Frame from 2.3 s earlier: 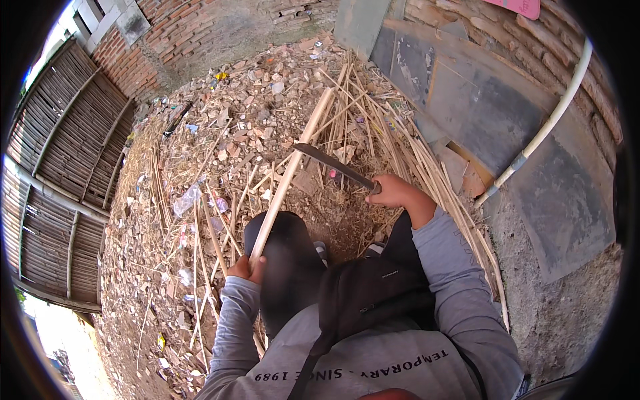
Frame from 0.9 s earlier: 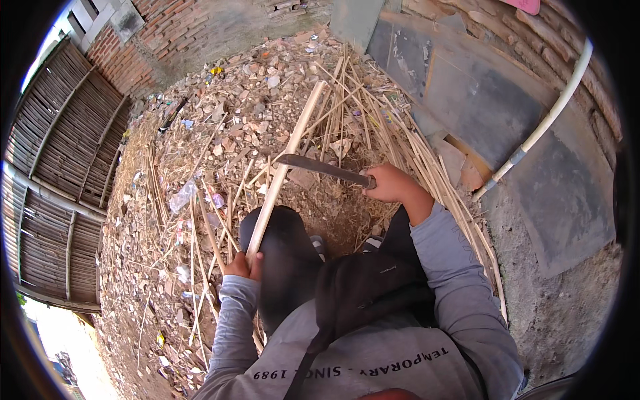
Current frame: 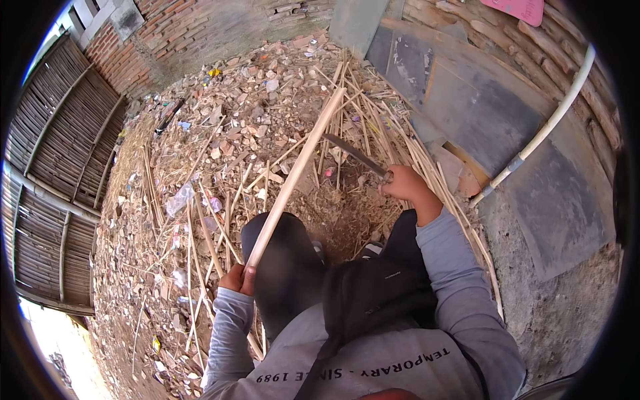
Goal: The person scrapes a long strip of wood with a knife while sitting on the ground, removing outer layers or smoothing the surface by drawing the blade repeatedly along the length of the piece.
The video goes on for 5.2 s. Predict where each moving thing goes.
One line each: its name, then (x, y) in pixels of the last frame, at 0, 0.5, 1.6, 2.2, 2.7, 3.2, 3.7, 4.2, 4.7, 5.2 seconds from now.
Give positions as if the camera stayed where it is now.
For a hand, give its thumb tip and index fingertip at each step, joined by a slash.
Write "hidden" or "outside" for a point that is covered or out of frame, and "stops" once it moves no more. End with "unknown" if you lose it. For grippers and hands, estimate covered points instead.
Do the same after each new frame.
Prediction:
long pale wooden strip: (279, 203) (287, 213) (280, 228) stops
large dark-bladed knife: (357, 154) (370, 145) (319, 193) (328, 189) (326, 178) (327, 177) (326, 182) (322, 189) stops
left hand: (255, 267)/(247, 275) (264, 270)/(253, 281) (267, 275)/(249, 278) stops
right hand: (383, 188)/(390, 179) (388, 178)/(398, 174) (362, 208)/(365, 198) (368, 211)/(371, 203) (364, 205)/(366, 196) (363, 205)/(366, 196) (363, 205)/(367, 196) (361, 211)/(364, 201) stops

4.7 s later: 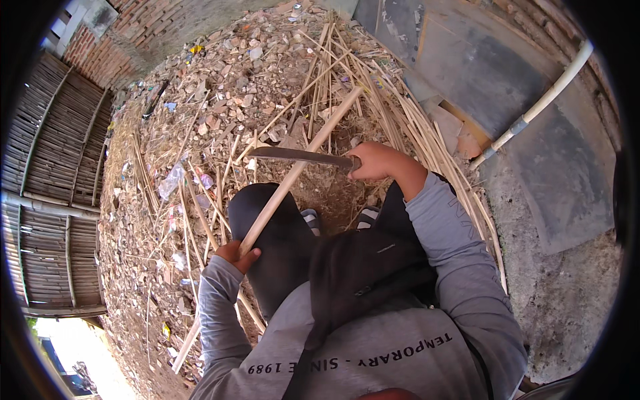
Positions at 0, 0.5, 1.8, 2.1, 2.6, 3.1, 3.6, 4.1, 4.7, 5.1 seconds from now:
large dark-bladed knife: (307, 156) (306, 159) (315, 146) (323, 132) stops
right hand: (351, 177)/(356, 166) (351, 178)/(354, 167) (355, 171)/(359, 161) (360, 161)/(365, 152) stops

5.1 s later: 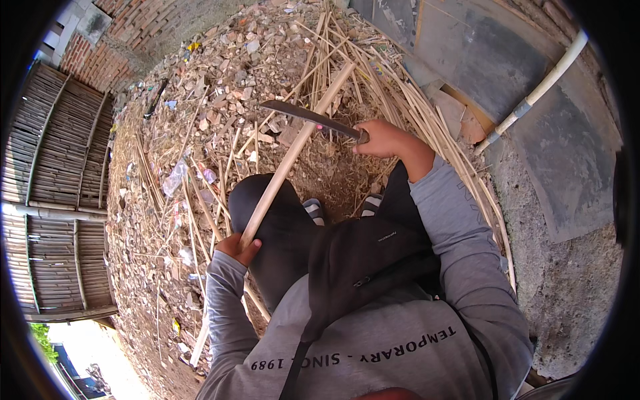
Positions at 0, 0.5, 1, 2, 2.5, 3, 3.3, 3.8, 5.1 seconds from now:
large dark-bladed knife: (317, 118) (317, 118) (316, 118) (319, 115) (316, 132) (322, 123) (315, 135) (318, 125) (317, 126)

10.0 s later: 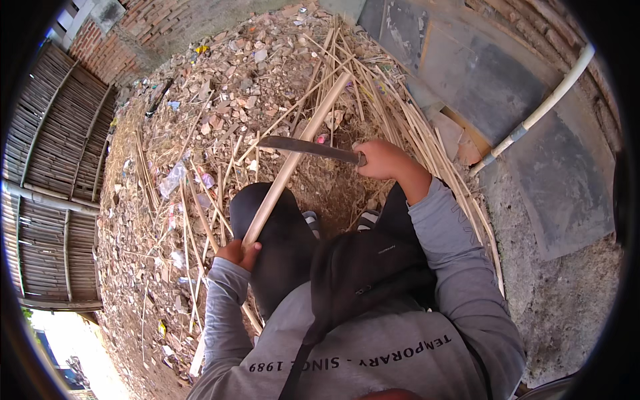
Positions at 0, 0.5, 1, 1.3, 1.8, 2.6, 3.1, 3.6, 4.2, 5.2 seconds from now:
large dark-bladed knife: (314, 149) (317, 145) (318, 143) (333, 119) (336, 119) (329, 125) (328, 131) stops
right hand: (364, 165)/(360, 155) (363, 169)/(360, 156) (364, 165)/(363, 153) (368, 157)/(368, 144) (369, 156)/(369, 143) (364, 161)/(365, 147) stops

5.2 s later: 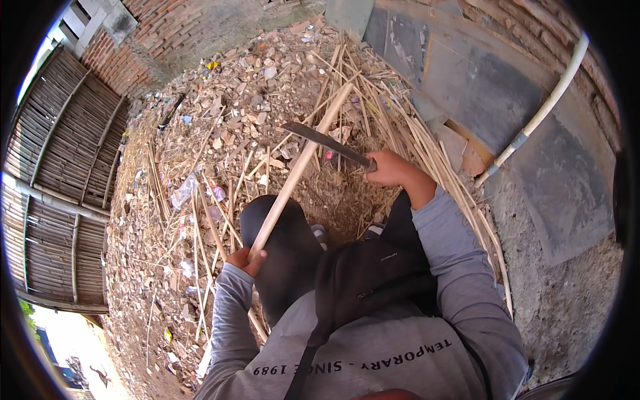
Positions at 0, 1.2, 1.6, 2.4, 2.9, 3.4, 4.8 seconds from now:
large dark-bladed knife: (331, 144) (327, 154) (329, 152) (337, 138) (325, 152) (327, 146) (323, 156)
right hand: (368, 178)/(369, 166) (368, 180)/(367, 166) (371, 176)/(369, 165) (375, 155)/(382, 145) (369, 166)/(372, 156) (370, 167)/(372, 156) (362, 175)/(369, 166)

